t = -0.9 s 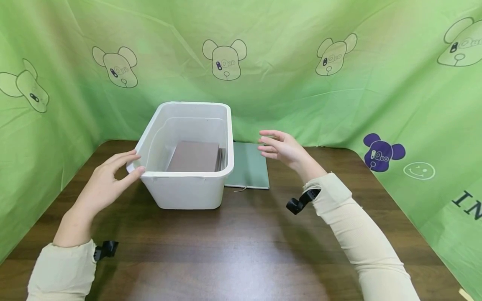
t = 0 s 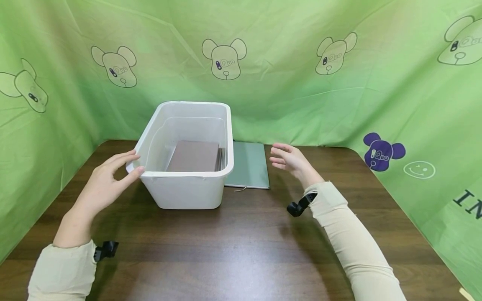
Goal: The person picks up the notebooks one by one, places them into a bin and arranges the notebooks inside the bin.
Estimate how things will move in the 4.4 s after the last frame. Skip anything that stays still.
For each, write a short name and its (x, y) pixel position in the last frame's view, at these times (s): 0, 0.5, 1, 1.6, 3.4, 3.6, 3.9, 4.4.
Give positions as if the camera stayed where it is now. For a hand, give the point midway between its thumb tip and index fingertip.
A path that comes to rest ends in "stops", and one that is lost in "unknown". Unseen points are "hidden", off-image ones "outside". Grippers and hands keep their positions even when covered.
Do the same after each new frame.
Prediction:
green notebook: (247, 164) (247, 164) (247, 164) (249, 163) (250, 162) (251, 161) (253, 160) (257, 155)
right hand: (285, 147) (284, 154) (281, 159) (277, 161) (277, 161) (278, 160) (282, 160) (286, 157)

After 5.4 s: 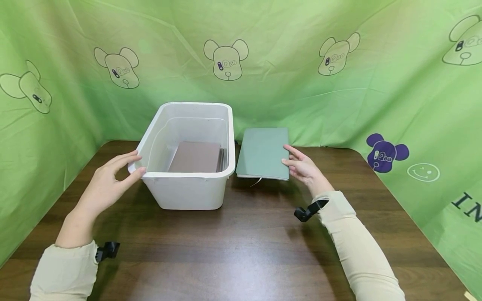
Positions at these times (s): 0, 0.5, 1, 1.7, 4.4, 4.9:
green notebook: (264, 152) (266, 150) (268, 149) (270, 146) (275, 131) (273, 129)
right hand: (296, 152) (300, 151) (303, 149) (305, 146) (313, 133) (311, 130)

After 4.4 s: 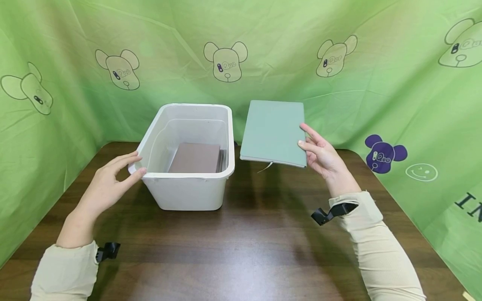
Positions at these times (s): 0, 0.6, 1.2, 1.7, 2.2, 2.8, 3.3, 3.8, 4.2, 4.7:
green notebook: (274, 131) (272, 129) (269, 128) (265, 128) (262, 128) (256, 127) (251, 125) (245, 123) (240, 124) (235, 125)
right hand: (312, 133) (310, 130) (307, 128) (304, 127) (301, 127) (296, 125) (291, 125) (286, 122) (281, 122) (275, 123)

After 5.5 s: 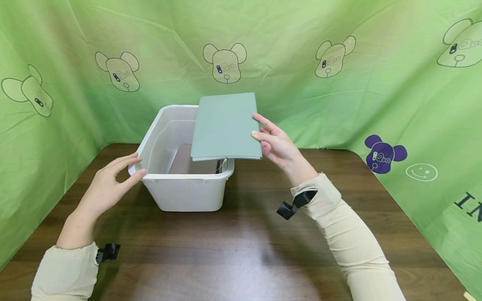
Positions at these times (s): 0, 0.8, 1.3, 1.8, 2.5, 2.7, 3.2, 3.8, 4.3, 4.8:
green notebook: (227, 126) (218, 128) (212, 131) (208, 132) (204, 133) (202, 134) (198, 135) stops
right hand: (266, 123) (256, 125) (251, 127) (245, 126) (239, 126) (236, 127) (232, 127) (229, 126) stops

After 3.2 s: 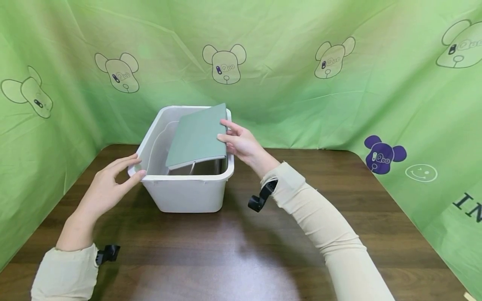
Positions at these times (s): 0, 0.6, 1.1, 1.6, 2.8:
green notebook: (198, 136) (197, 136) (197, 138) (197, 140) (199, 159)

